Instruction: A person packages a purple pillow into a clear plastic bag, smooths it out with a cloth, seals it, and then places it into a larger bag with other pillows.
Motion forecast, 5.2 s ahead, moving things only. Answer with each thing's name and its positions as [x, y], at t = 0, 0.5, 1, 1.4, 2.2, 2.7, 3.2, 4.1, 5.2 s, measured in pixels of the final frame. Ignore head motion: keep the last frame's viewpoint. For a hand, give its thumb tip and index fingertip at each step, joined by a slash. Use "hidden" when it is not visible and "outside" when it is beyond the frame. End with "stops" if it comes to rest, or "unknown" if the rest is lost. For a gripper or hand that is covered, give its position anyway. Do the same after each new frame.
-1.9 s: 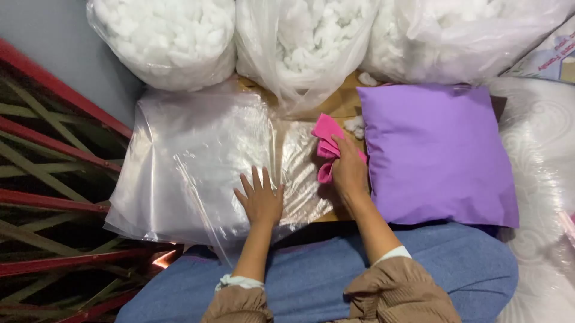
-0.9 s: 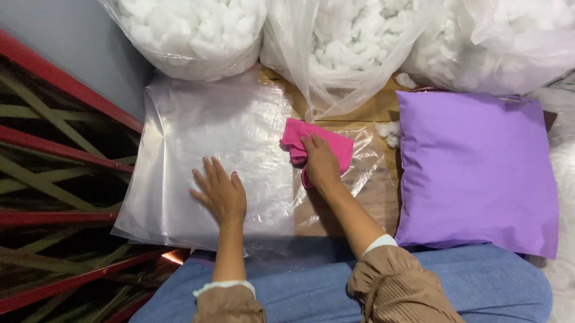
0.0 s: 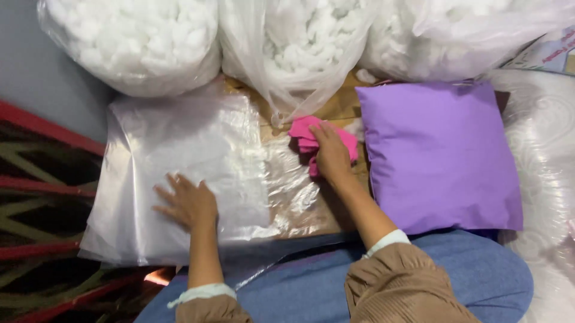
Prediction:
pink cloth: [321, 142] [327, 126] [329, 153] [324, 180] [297, 187] [293, 131] [320, 148] [320, 86] [321, 156]
clear plastic zip bag: [256, 205] [254, 199] [258, 196] [250, 199] [254, 194] [248, 193] [257, 195] [282, 142] [288, 166]
left hand: [201, 182]/[177, 175] [232, 168]/[212, 156] [257, 189]/[235, 174] [265, 201]/[246, 185] [276, 213]/[257, 195] [243, 170]/[224, 156] [244, 153]/[245, 145] [219, 303]/[225, 272] [254, 185]/[241, 178]
right hand: [325, 147]/[311, 127] [320, 131]/[309, 116] [331, 165]/[319, 142] [327, 198]/[312, 175] [308, 208]/[286, 189] [293, 150]/[282, 128] [336, 154]/[325, 126] [343, 102]/[348, 44] [326, 169]/[315, 148]

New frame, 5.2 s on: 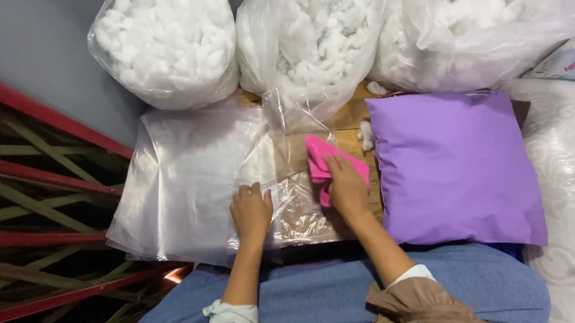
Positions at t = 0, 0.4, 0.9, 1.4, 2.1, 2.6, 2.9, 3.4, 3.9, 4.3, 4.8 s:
pink cloth: [332, 166] [311, 190] [289, 184] [319, 205] [336, 169] [301, 152] [313, 134] [339, 178] [327, 212] [365, 179] [297, 108]
clear plastic zip bag: [301, 175] [299, 171] [282, 175] [285, 175] [287, 186] [287, 177] [285, 179] [279, 186] [285, 194] [266, 192] [237, 157]
left hand: [269, 193]/[258, 186] [243, 137]/[244, 131] [267, 203]/[255, 189] [289, 213]/[272, 197] [270, 202]/[252, 188] [255, 183]/[240, 171] [257, 179]/[242, 166] [263, 175]/[253, 168] [267, 121]/[264, 118] [188, 181]/[193, 176] [164, 151]/[115, 139]
right hand: [337, 178]/[326, 158] [310, 204]/[296, 194] [288, 204]/[272, 185] [315, 225]/[303, 201] [330, 184]/[321, 159] [289, 144]/[287, 145] [312, 148]/[300, 129] [350, 190]/[330, 168] [335, 212]/[335, 194] [375, 169]/[373, 164] [288, 97]/[280, 79]

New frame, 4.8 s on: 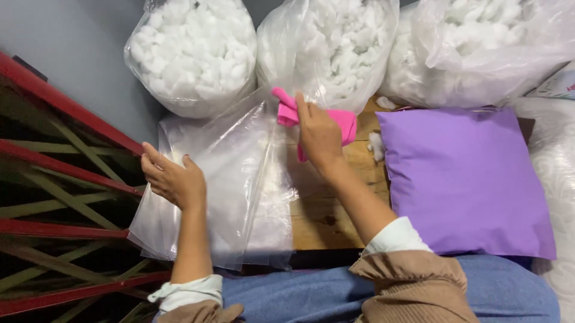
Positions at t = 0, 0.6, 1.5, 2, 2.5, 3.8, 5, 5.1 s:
pink cloth: [314, 122] [305, 192] [331, 174] [335, 205] [313, 187] [348, 190] [328, 169] [316, 181]
clear plastic zip bag: [256, 166] [282, 190] [286, 203] [276, 199] [274, 195] [277, 193] [289, 152] [281, 184]
left hand: [187, 158]/[145, 146] [255, 205]/[252, 192] [272, 212]/[254, 199] [283, 222]/[264, 205] [270, 197]/[252, 185] [280, 168]/[270, 155] [204, 167]/[196, 170] [211, 182]/[203, 184]
right hand: [306, 111]/[300, 96] [325, 192]/[303, 186] [337, 186]/[324, 170] [330, 225]/[319, 202] [306, 215]/[291, 185] [361, 208]/[344, 185] [340, 187]/[325, 170] [322, 194]/[306, 184]

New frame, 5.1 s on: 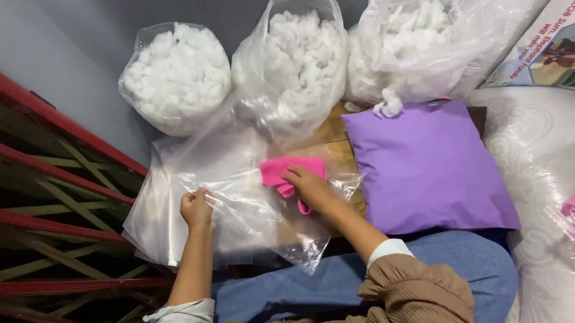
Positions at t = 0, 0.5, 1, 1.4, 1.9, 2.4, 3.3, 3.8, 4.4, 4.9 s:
pink cloth: [293, 176] [286, 197] [295, 168] [312, 195] [319, 214] [309, 215] [286, 168] [301, 205] [302, 224] [278, 213]
clear plastic zip bag: [265, 184] [277, 198] [277, 200] [275, 198] [275, 200] [267, 207] [255, 198] [263, 202] [254, 200] [255, 199]
left hand: [203, 189]/[196, 192] [257, 211]/[245, 199] [261, 208]/[249, 198] [273, 207]/[260, 194] [243, 175]/[229, 164] [223, 187]/[219, 186] [244, 202]/[225, 194] [248, 214]/[233, 204] [253, 225]/[236, 215] [256, 219]/[239, 206]
right hand: [300, 187]/[284, 179] [290, 207]/[278, 194] [300, 179]/[285, 166] [298, 192]/[304, 190] [324, 211]/[344, 190] [322, 219]/[316, 209] [271, 168]/[274, 180] [305, 224]/[287, 206] [297, 229]/[294, 222] [287, 228]/[265, 218]

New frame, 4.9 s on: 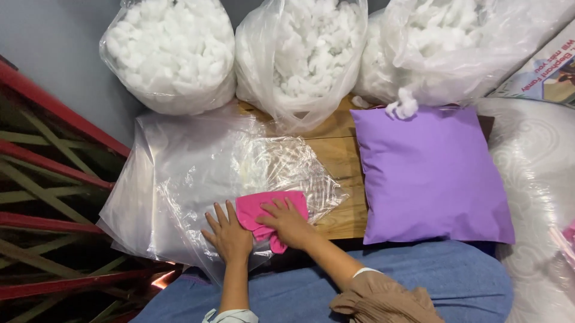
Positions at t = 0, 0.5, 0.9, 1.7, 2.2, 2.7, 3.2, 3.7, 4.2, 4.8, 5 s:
pink cloth: [271, 214] [256, 193] [240, 172] [322, 182] [264, 189] [279, 174] [300, 211] [315, 193] [303, 163] [328, 152] [328, 152]
clear plastic zip bag: [247, 197] [251, 202] [256, 209] [272, 209] [270, 223] [261, 220] [263, 222] [264, 216] [254, 226] [238, 138] [244, 130]
left hand: [246, 218]/[228, 203] [242, 199]/[219, 188] [224, 186]/[207, 178] [288, 206]/[270, 192] [250, 205]/[234, 188] [257, 190]/[242, 177] [278, 220]/[266, 202] [271, 178]/[263, 164] [255, 184]/[253, 185] [180, 131]/[186, 118] [185, 150]/[182, 143]
right hand: [280, 230]/[257, 219] [257, 205]/[242, 196] [235, 183]/[227, 175] [336, 195]/[319, 175] [262, 200]/[249, 190] [273, 180]/[265, 173] [305, 230]/[287, 210] [333, 207]/[313, 188] [307, 172]/[297, 160] [341, 195]/[333, 167] [322, 219]/[339, 160]

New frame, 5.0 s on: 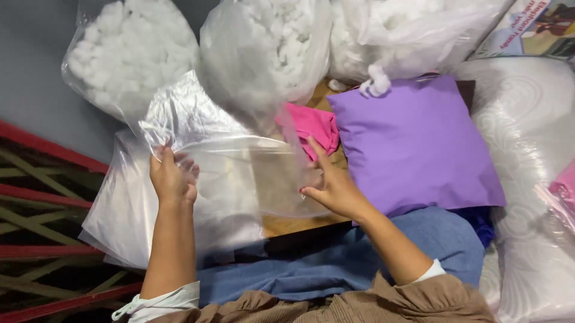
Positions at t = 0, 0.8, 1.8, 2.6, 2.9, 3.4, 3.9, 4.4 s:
clear plastic zip bag: [220, 121] [262, 175] [262, 175] [262, 175] [262, 175] [273, 182] [276, 183] [191, 207]
purple pillow: [413, 148] [413, 148] [413, 148] [420, 151] [383, 157] [375, 139] [368, 142] [368, 134]
left hand: [165, 147]/[162, 141] [370, 106]/[365, 79] [327, 160]/[322, 143] [398, 169]/[394, 167] [359, 164]/[369, 151] [308, 243]/[305, 225] [293, 219]/[293, 216] [177, 253]/[148, 227]
right hand: [302, 196]/[310, 137] [379, 105]/[382, 81] [380, 128]/[378, 111] [441, 150]/[442, 118] [367, 195]/[375, 148] [388, 155]/[377, 129] [388, 155]/[378, 127] [392, 155]/[389, 125]

